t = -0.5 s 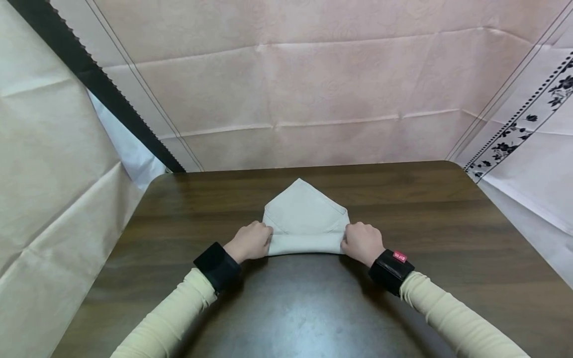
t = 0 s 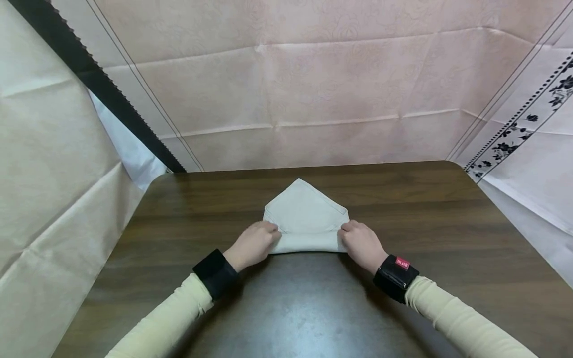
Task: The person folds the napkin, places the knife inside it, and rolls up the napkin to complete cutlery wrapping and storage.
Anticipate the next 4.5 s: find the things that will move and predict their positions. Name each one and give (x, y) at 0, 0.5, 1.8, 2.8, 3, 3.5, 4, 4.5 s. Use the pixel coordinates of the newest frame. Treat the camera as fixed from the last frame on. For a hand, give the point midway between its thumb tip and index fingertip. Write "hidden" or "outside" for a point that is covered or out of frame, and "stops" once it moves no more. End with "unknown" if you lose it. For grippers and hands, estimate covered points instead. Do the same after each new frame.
white cloth napkin: (306, 222) (306, 221) (304, 226) (304, 224) (303, 226) (304, 242) (304, 236) hidden
left hand: (273, 239) (274, 244) (261, 230) (264, 237) (265, 245) (260, 250) (259, 234) unknown
right hand: (343, 237) (343, 244) (347, 232) (344, 235) (344, 240) (349, 254) (348, 235) unknown

